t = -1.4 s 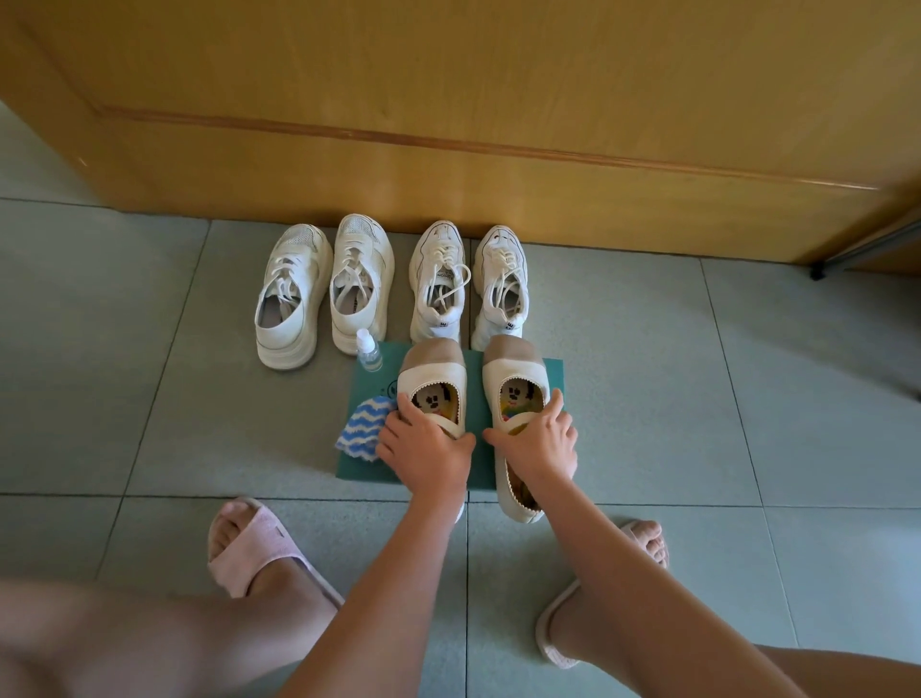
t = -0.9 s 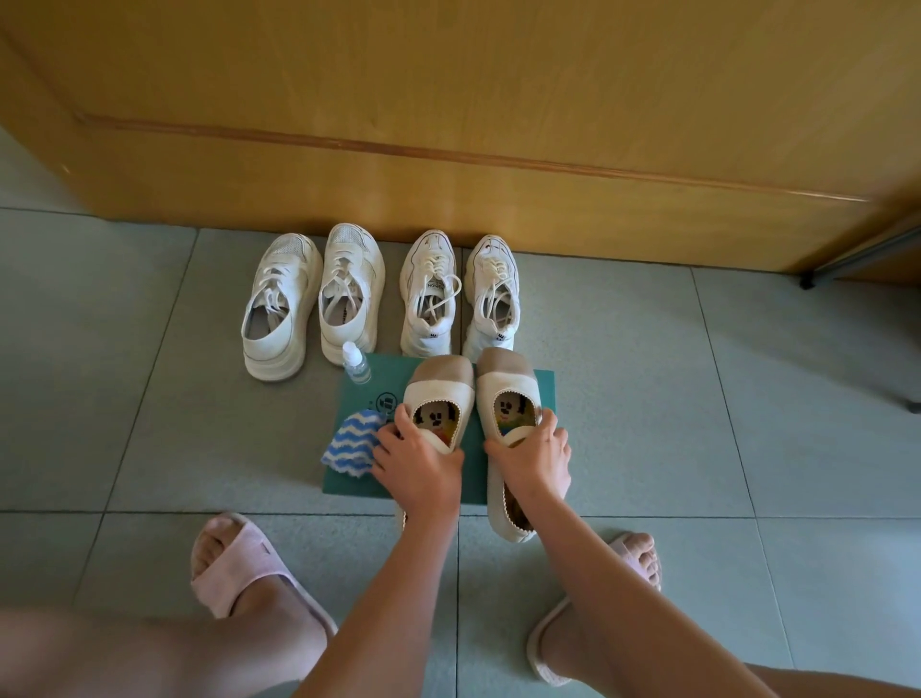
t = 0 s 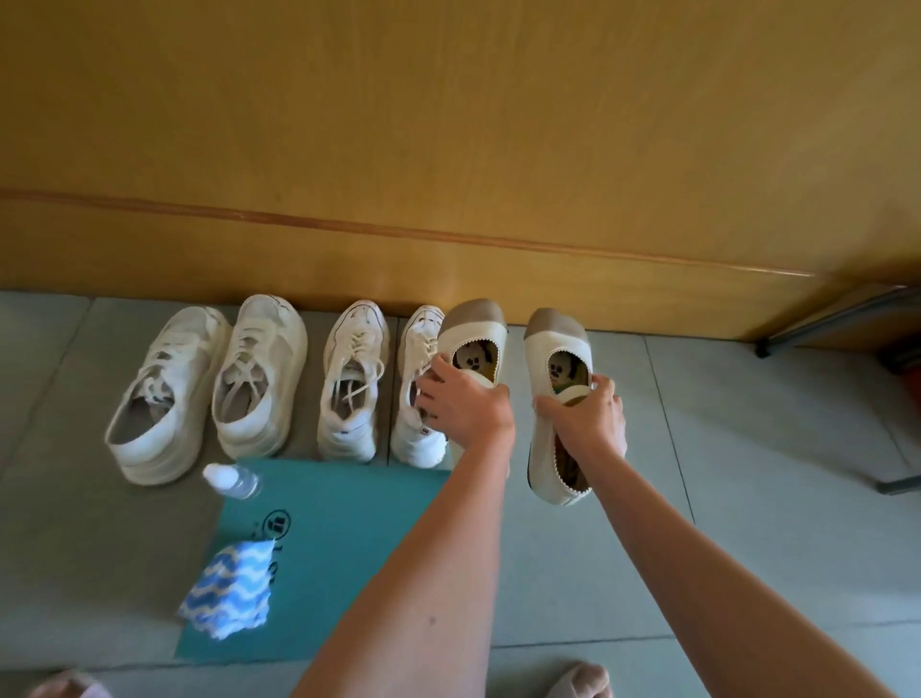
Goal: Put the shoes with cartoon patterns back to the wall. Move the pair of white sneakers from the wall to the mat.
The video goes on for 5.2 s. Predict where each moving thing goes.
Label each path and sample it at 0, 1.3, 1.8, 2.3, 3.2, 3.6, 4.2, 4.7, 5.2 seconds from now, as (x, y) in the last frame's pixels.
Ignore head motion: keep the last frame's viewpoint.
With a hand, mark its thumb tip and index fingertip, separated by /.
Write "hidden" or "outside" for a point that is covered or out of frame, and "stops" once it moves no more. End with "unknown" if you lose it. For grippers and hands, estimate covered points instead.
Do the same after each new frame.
cream strap shoe with cartoon insole: (471, 377) (496, 369) (499, 368) (504, 371) (493, 383) stops
cream strap shoe with cartoon insole: (558, 402) (551, 382) stops
white sneaker with dark piping: (353, 383) (353, 383) (353, 383) (353, 383) (353, 375) (362, 371) (351, 324) (317, 544) (320, 558)
white sneaker with dark piping: (419, 384) (419, 384) (419, 384) (419, 384) (420, 378) (426, 375) (447, 353) (412, 580) (412, 582)
left hand: (501, 386)/(439, 360) (514, 376)/(470, 355) (520, 374)/(473, 355) (506, 342)/(479, 332) (389, 370)/(331, 335) (379, 359)/(340, 327) (372, 318)/(318, 264) (344, 525)/(287, 468) (354, 549)/(287, 497)
right hand: (538, 399)/(589, 378) (538, 377)/(574, 366) (534, 377)/(575, 364) (536, 359)/(571, 344) (399, 377)/(449, 354) (420, 366)/(448, 355) (436, 348)/(483, 321) (404, 557)/(451, 522) (397, 555)/(464, 513)

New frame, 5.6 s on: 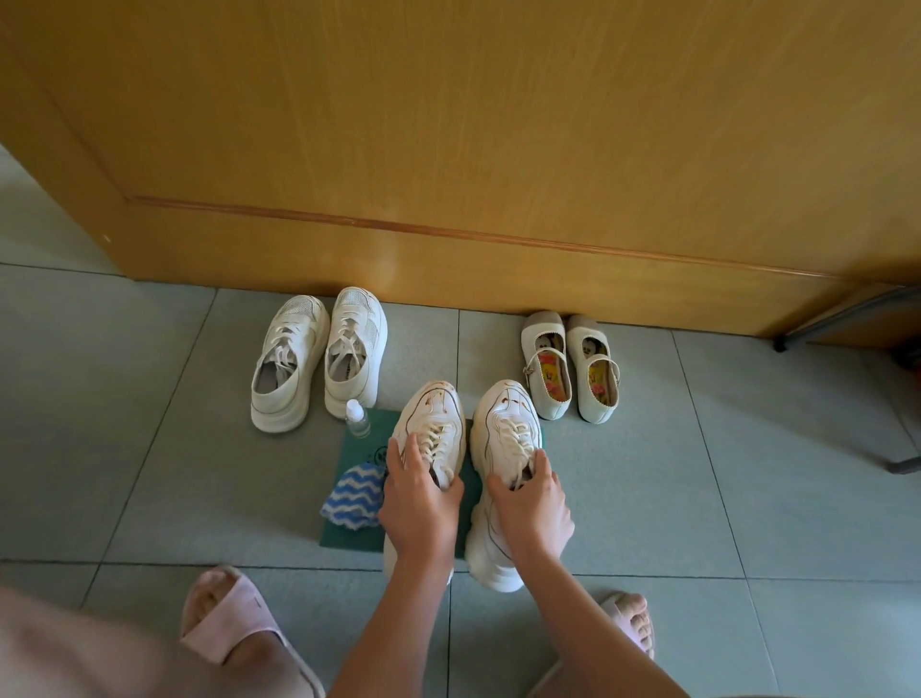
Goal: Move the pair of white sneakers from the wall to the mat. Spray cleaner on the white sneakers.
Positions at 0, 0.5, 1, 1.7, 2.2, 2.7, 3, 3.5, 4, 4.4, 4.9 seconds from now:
blue and white wavy rag: (354, 496) (354, 496) (354, 496) (365, 496) (374, 497) (398, 388) (411, 322) (418, 364) (402, 361) stops
small clear spray bottle: (357, 419) (357, 419) (357, 419) (357, 419) (348, 411) (475, 340) (543, 332) (564, 378) (537, 407) (545, 382) (545, 384)
left hand: (457, 471)/(408, 430) (460, 469)/(411, 429) (463, 449)/(408, 430) (365, 494)/(341, 484) (373, 485)/(354, 485) (394, 379)/(378, 372) (418, 311)/(398, 301) (429, 350)/(416, 342) (420, 346)/(402, 338) (410, 348)/(398, 339) (407, 348)/(400, 337)
right hand: (497, 470)/(543, 444) (489, 473)/(536, 450) (486, 460)/(537, 445) (355, 425)/(366, 380) (343, 403)/(343, 396) (475, 323)/(454, 325) (553, 281)/(520, 321) (549, 341)/(536, 371) (510, 384)/(527, 415) (514, 363)/(520, 385) (516, 361)/(517, 384)

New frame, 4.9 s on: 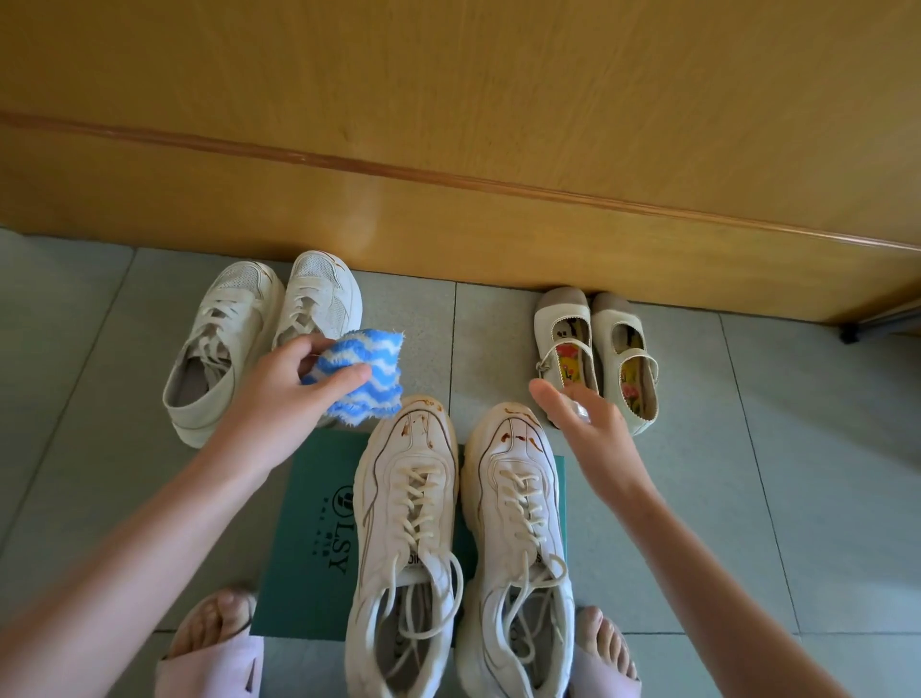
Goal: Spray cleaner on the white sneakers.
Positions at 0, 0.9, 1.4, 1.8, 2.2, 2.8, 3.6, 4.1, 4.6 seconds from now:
blue and white wavy rag: (361, 376) (353, 373) (349, 372) (340, 374) (334, 373) (320, 372) (304, 374) (244, 338) (246, 334)
small clear spray bottle: (576, 412) (592, 429) (570, 431) (567, 424) (556, 415) (530, 401) (496, 383) (378, 385) (304, 478)
left hand: (371, 364)/(360, 346) (364, 362)/(348, 340) (358, 360)/(345, 338) (350, 362)/(338, 343) (342, 360)/(329, 343) (327, 358)/(315, 341) (313, 358)/(299, 345) (249, 321)/(236, 319) (246, 318)/(236, 314)
right hand: (538, 382)/(535, 407) (574, 402)/(560, 429) (533, 394)/(564, 446) (519, 393)/(560, 444) (506, 392)/(533, 428) (398, 368)/(445, 392) (450, 372)/(489, 402) (349, 405)/(336, 376) (299, 481)/(292, 459)

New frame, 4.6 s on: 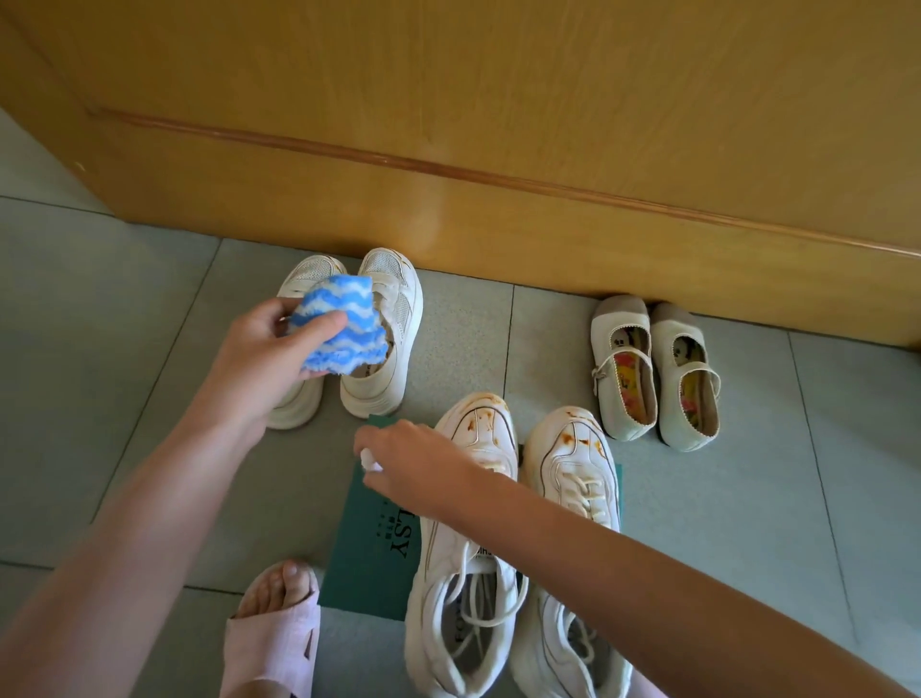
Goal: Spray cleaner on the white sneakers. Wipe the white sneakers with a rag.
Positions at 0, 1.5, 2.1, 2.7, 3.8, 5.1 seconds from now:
blue and white wavy rag: (341, 324) (656, 397) (604, 423) (619, 484) (625, 435) (577, 461)
left hand: (339, 309)/(329, 304) (619, 496)/(552, 421) (645, 538)/(535, 452) (601, 524)/(530, 449) (607, 524)/(531, 446) (609, 535)/(549, 456)
right hand: (370, 465)/(363, 444) (647, 392)/(669, 400) (589, 421)/(593, 406) (609, 491)/(605, 472) (624, 433)/(612, 420) (572, 455)/(561, 442)

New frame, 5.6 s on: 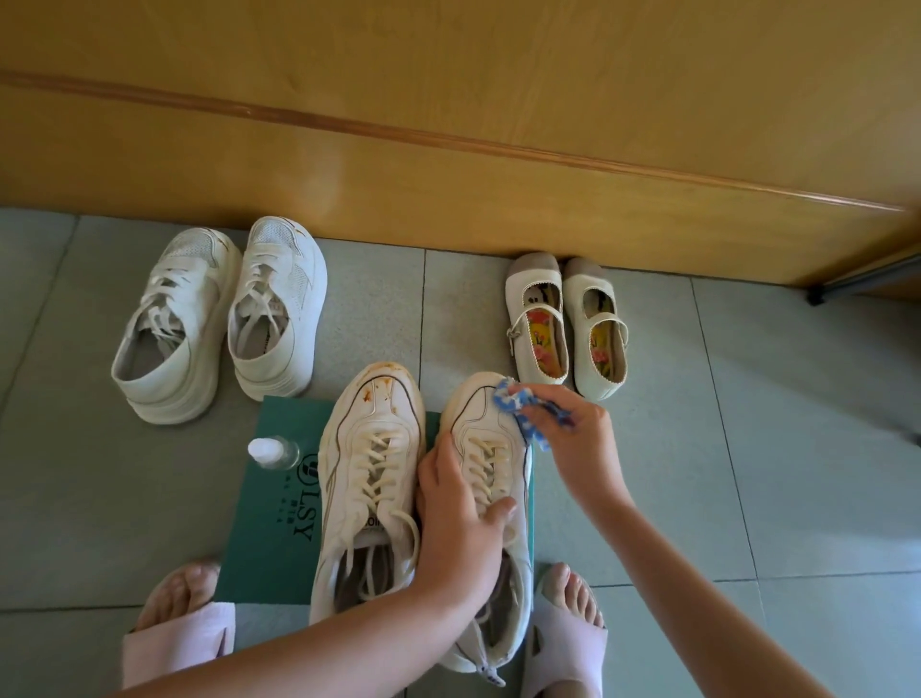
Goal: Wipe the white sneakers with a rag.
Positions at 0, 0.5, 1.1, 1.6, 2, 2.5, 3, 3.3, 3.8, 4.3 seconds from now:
blue and white wavy rag: (528, 412) (556, 410) (545, 424) (522, 400) (522, 407) (514, 411) (524, 372) (494, 399) (459, 376) (532, 375)
right hand: (528, 405)/(517, 385) (567, 387)/(553, 386) (549, 407)/(539, 394) (545, 381)/(529, 380) (538, 388)/(535, 379) (509, 422)/(508, 397) (525, 375)/(518, 344) (500, 401)/(480, 382) (460, 364)/(446, 359) (532, 372)/(514, 348)

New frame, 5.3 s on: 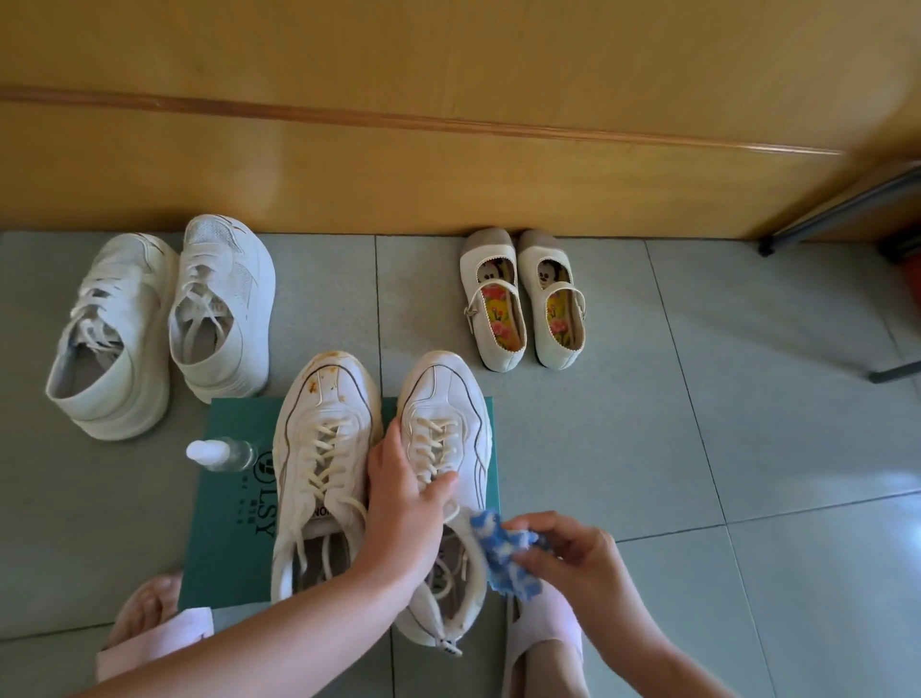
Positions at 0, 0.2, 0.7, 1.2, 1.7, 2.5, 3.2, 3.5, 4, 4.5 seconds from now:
blue and white wavy rag: (507, 553) (531, 439) (510, 485) (483, 447) (505, 567) (568, 563) (403, 444) (392, 444) (338, 421) (347, 410)
left hand: (453, 465)/(401, 407) (455, 464)/(404, 405) (457, 462)/(404, 412) (452, 465)/(410, 408) (449, 466)/(408, 411) (473, 427)/(442, 388) (376, 421)/(368, 401) (348, 403)/(373, 397) (326, 406)/(305, 378) (345, 377)/(316, 363)
right hand: (514, 563)/(506, 550) (538, 444)/(530, 425) (501, 475)/(505, 462) (491, 452)/(478, 420) (506, 577)/(505, 539) (578, 563)/(588, 547) (476, 439)/(444, 415) (398, 453)/(408, 419) (401, 484)/(475, 420) (412, 501)/(475, 445)

